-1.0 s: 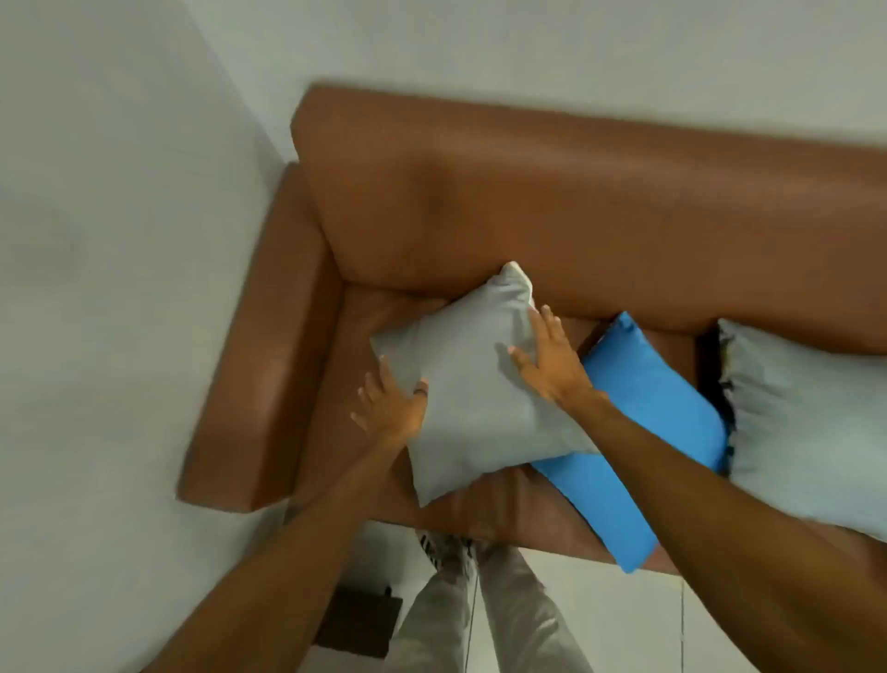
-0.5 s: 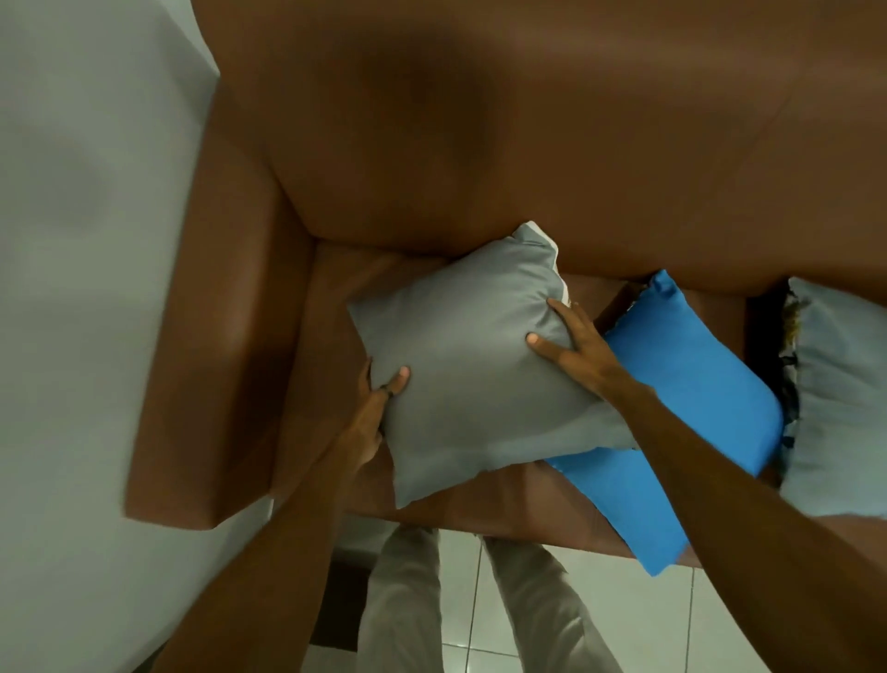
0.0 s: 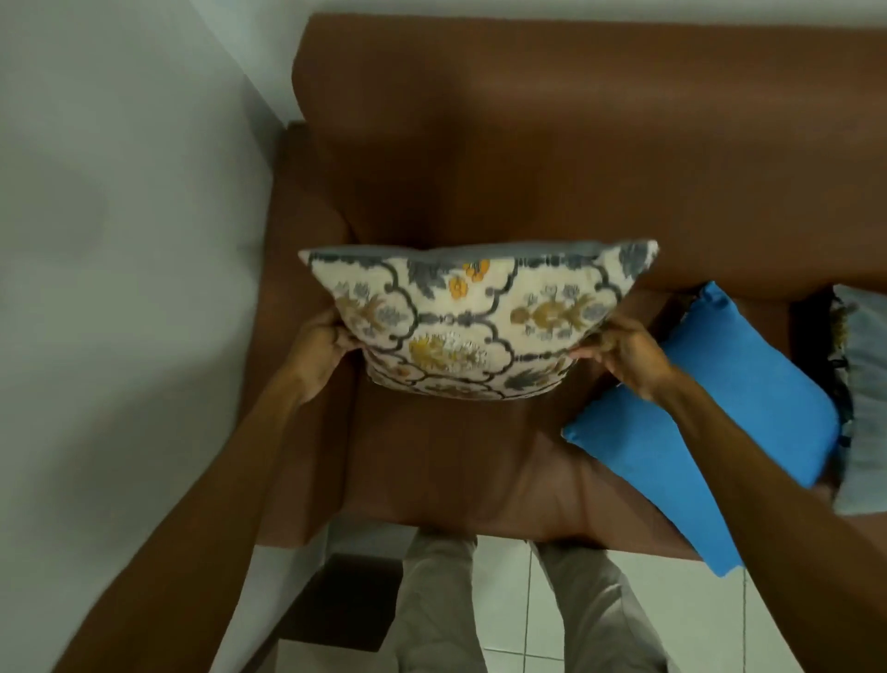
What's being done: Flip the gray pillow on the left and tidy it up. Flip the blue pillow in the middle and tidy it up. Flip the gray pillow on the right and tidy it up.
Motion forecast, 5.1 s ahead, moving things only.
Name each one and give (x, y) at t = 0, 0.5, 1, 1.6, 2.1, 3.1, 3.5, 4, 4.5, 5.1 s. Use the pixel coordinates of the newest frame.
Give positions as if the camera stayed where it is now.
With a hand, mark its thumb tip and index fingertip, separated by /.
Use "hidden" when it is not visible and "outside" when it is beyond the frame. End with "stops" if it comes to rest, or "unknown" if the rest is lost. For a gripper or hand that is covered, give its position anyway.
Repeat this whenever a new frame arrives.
gray pillow with cream floral side: (471, 316) (471, 261) (468, 247) (438, 276) stops
blue pillow with fan-patterned side: (718, 416) (718, 416) (718, 416) (718, 416) (705, 439) (729, 269) (708, 279) stops
gray pillow with cream floral side: (862, 395) (862, 395) (862, 395) (862, 395) (862, 395) (862, 395) (862, 395) outside outside outside
left hand: (365, 330)/(368, 304) (342, 233)/(313, 223) (417, 200)/(376, 159) (632, 380)/(615, 335) (672, 397)/(633, 366) (733, 274)/(696, 235) (852, 351)/(826, 310) unknown
right hand: (597, 354)/(565, 329) (569, 270)/(614, 255) (501, 234)/(531, 187) (706, 338)/(737, 304) (837, 443)/(829, 425) (809, 263)/(842, 220) outside unknown

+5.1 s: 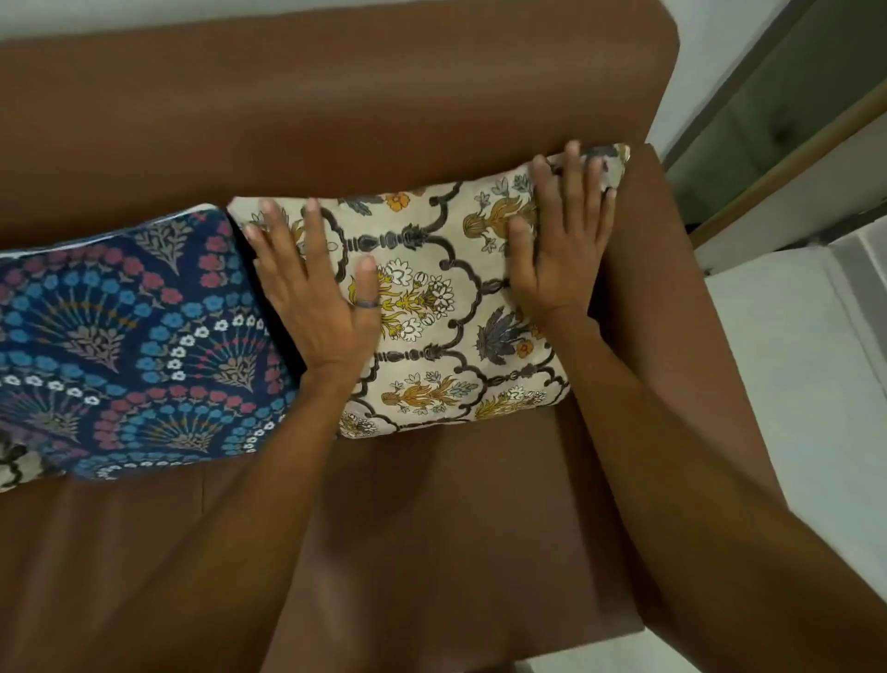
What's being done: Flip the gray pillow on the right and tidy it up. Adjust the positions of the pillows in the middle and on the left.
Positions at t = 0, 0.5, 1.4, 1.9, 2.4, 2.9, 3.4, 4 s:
gray pillow with cream floral side: (17, 465) (17, 465) (17, 465) (17, 465) (17, 465) (17, 465) outside outside
blue pillow with fan-patterned side: (139, 347) (139, 347) (139, 347) (122, 350) (42, 320) outside outside outside
gray pillow with cream floral side: (437, 298) (442, 312) (475, 264) (479, 289) stops
left hand: (357, 248)/(296, 208) (399, 414)/(333, 337) (443, 413)/(396, 376) (57, 426)/outside (74, 439)/(9, 395) (63, 463)/outside outside outside
right hand: (525, 212)/(554, 161) (518, 353)/(541, 269) (521, 238)/(622, 138) (174, 419)/(251, 344) outside/(150, 266) outside/(89, 302) outside outside

